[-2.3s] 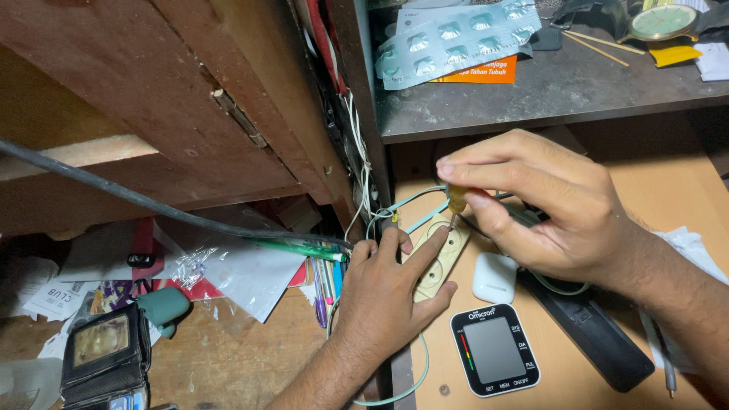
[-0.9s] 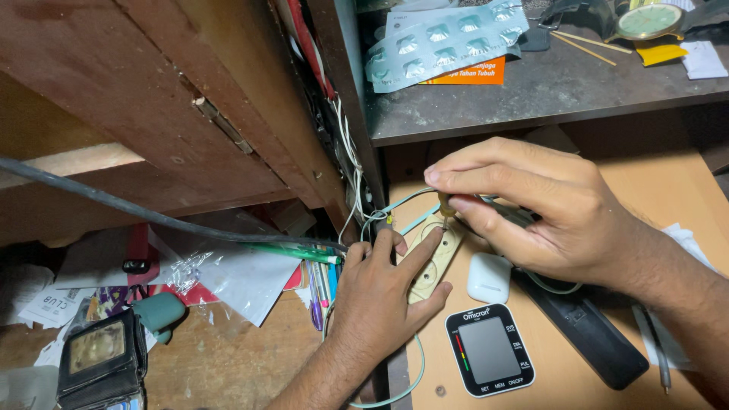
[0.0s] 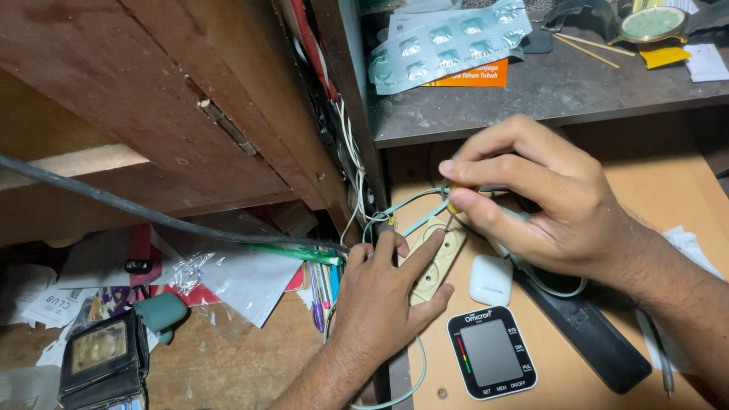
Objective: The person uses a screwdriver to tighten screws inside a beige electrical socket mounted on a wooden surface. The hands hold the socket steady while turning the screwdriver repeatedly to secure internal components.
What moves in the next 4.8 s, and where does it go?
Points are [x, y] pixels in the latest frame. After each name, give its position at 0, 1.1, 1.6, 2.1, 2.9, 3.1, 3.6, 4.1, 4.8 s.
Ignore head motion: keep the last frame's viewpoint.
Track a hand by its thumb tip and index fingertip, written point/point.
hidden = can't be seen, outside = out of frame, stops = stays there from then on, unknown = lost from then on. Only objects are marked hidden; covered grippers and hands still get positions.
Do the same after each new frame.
left hand: [448, 291]/[441, 233] [450, 295]/[435, 226] [448, 294]/[411, 227] stops
right hand: [455, 197]/[451, 169] [475, 194]/[448, 172] [471, 210]/[456, 181] [465, 196]/[449, 161] [455, 211]/[441, 167] [474, 193]/[445, 167] [473, 210]/[447, 174] [471, 207]/[443, 173] [461, 208]/[450, 183]

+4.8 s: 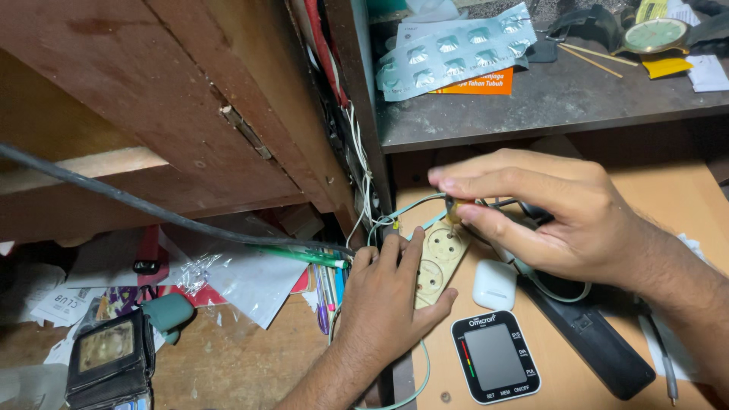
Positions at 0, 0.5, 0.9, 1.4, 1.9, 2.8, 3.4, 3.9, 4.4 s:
right hand: [468, 213]/[457, 189] [483, 209]/[454, 177] [456, 218]/[450, 182] [461, 215]/[444, 183] [459, 220]/[448, 186] [469, 216]/[450, 188] [482, 223]/[454, 196] [482, 216]/[455, 186] [470, 215]/[452, 183]

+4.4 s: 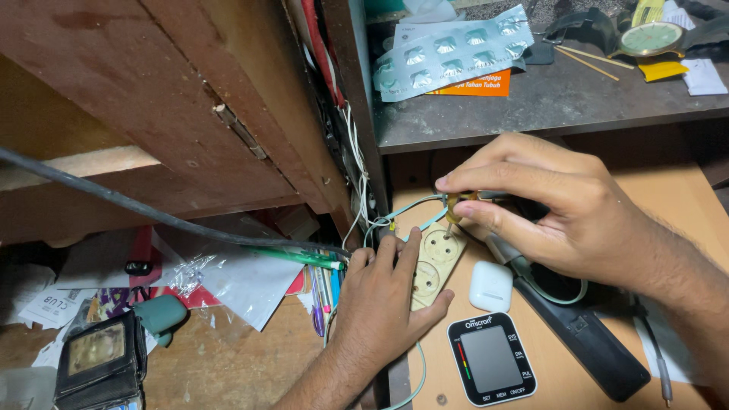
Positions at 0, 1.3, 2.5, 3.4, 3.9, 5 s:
yellow-handled screwdriver: [457, 208] [464, 205] [465, 205] [460, 204] [468, 206] [496, 213]
left hand: [446, 299]/[412, 233] [445, 297]/[411, 232] [445, 295]/[413, 236] [445, 292]/[414, 235] [445, 293]/[414, 233] [454, 297]/[435, 225]
right hand: [468, 215]/[449, 182] [482, 209]/[450, 175] [487, 217]/[453, 174] [470, 218]/[450, 174] [484, 217]/[450, 168] [501, 232]/[460, 225]

